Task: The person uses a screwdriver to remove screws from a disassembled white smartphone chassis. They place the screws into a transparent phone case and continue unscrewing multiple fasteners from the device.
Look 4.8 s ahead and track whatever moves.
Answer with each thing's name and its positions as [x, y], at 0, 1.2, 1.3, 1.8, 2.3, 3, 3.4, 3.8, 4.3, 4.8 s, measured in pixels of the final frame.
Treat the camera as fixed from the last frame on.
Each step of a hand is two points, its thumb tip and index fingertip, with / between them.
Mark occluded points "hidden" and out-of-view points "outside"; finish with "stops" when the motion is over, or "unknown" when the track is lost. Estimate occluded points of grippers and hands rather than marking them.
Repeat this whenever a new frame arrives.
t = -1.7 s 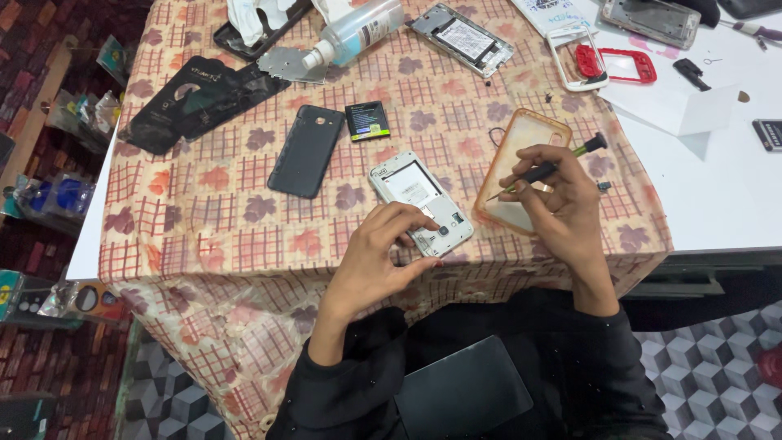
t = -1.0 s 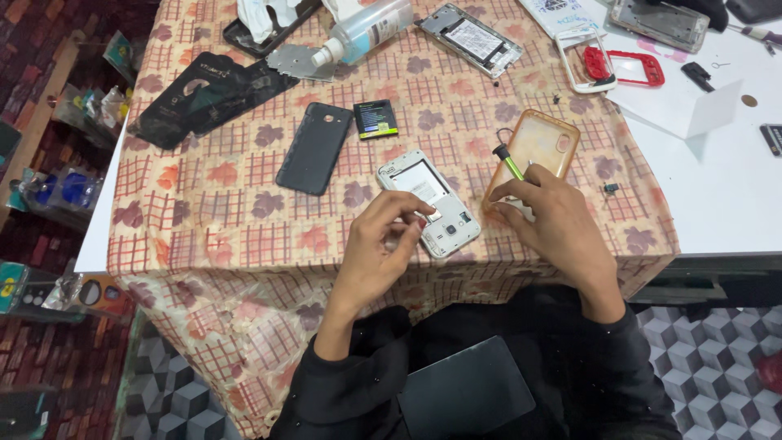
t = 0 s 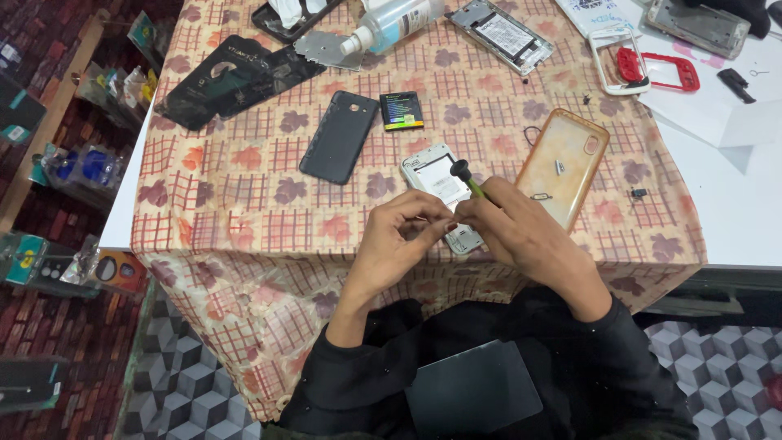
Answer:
green and black precision screwdriver: [480, 196] [526, 189] [526, 189] [512, 199] [512, 204] [509, 209] [506, 211] [508, 212] [500, 219] [496, 227]
left hand: [445, 225]/[452, 217] [453, 233]/[452, 226] [453, 233]/[452, 226] [455, 238]/[454, 227] [456, 239]/[454, 226] [458, 240]/[454, 225] [459, 242]/[455, 227] [455, 245]/[459, 233] [445, 248]/[459, 239] [443, 251]/[461, 242]
right hand: [474, 228]/[462, 209] [500, 201]/[589, 144] [498, 203]/[588, 145] [486, 214]/[558, 155] [489, 216]/[548, 170] [487, 220]/[538, 181] [484, 225]/[532, 185] [487, 224]/[539, 184] [481, 233]/[524, 192] [478, 238]/[511, 206]

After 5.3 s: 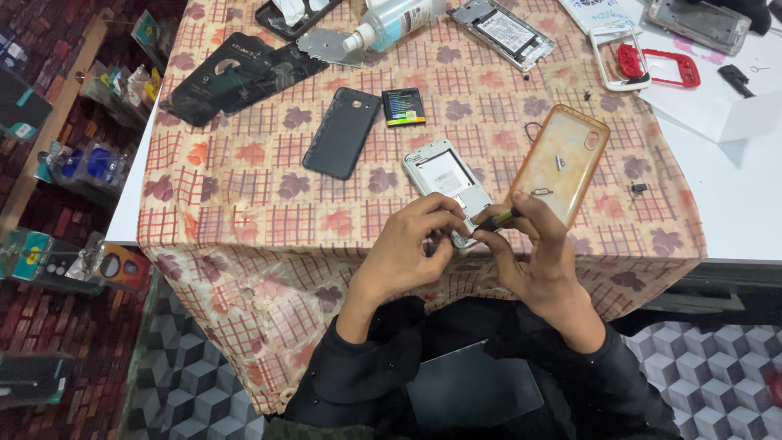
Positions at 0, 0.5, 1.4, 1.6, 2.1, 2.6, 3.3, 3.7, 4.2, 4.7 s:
green and black precision screwdriver: [499, 220] [497, 202] [498, 204] [505, 212] [498, 202] [488, 206] [481, 198] [481, 197] [487, 207] [484, 211]
left hand: [446, 242]/[462, 230] [439, 224]/[457, 203] [432, 218]/[448, 195] [432, 219]/[449, 198] [432, 216]/[449, 199] [453, 304]/[460, 305] [489, 385]/[481, 375] [466, 361]/[452, 360] [473, 365]/[456, 359] [471, 364]/[454, 360]
right hand: [484, 230]/[518, 196] [484, 211]/[526, 167] [481, 230]/[528, 179] [481, 228]/[540, 187] [495, 214]/[527, 162] [476, 222]/[514, 161] [476, 213]/[516, 152] [478, 213]/[518, 150] [473, 228]/[518, 176] [471, 226]/[522, 176]

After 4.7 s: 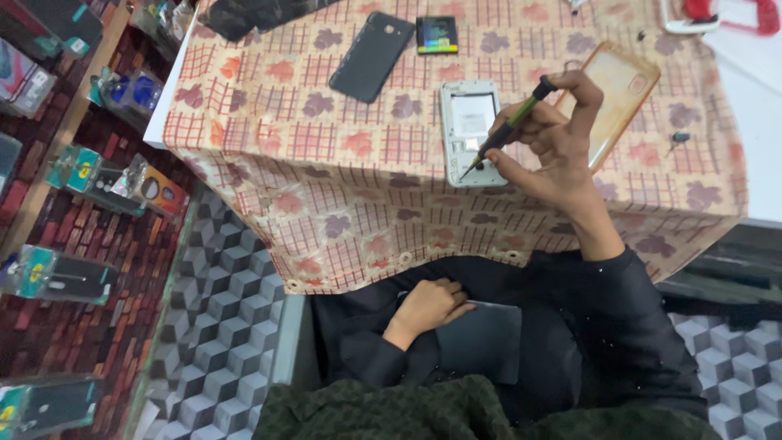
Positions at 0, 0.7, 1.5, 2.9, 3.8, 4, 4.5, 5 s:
green and black precision screwdriver: [505, 130] [487, 142] [482, 138] [641, 121] [651, 120] [644, 119] [656, 119] [660, 125]
white smartphone chassis: [474, 134] [477, 134] [476, 133] [459, 112] [476, 112] stops
left hand: [476, 307]/[459, 302] [470, 133]/[479, 111] [464, 149]/[472, 129] [489, 144]/[452, 101] [464, 129]/[458, 111] [458, 124]/[458, 105] [467, 151]/[464, 107] [459, 149]/[466, 105]
right hand: [490, 150]/[548, 88] [489, 160]/[517, 111] [460, 165]/[512, 97] [617, 121]/[737, 93] [630, 129]/[735, 101] [623, 128]/[729, 98] [635, 124]/[748, 101] [638, 135]/[745, 102]

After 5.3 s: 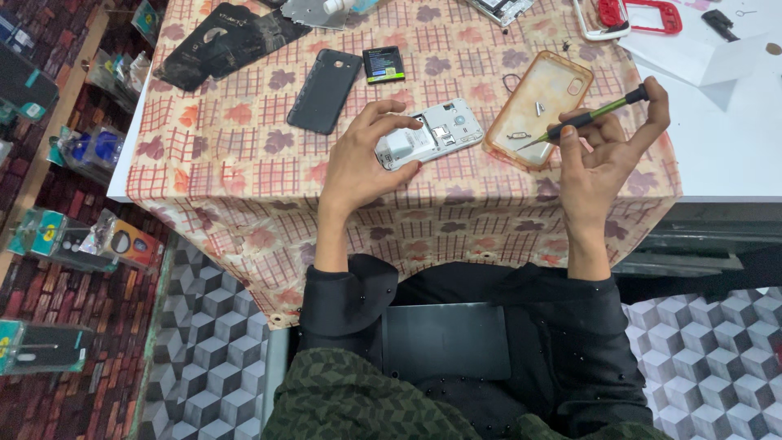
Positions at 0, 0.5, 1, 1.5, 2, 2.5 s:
green and black precision screwdriver: [583, 120] [587, 121] [556, 99] [528, 121] [527, 112] [509, 110]
left hand: [416, 168]/[416, 128] [416, 169]/[416, 129] [415, 165]/[416, 131] [414, 167]/[416, 130] [419, 167]/[410, 114] [412, 167]/[404, 104]
right hand: [566, 130]/[648, 93] [570, 129]/[656, 97] [548, 135]/[538, 126] [535, 159]/[526, 147] [528, 153]/[523, 139] [501, 151]/[506, 134]

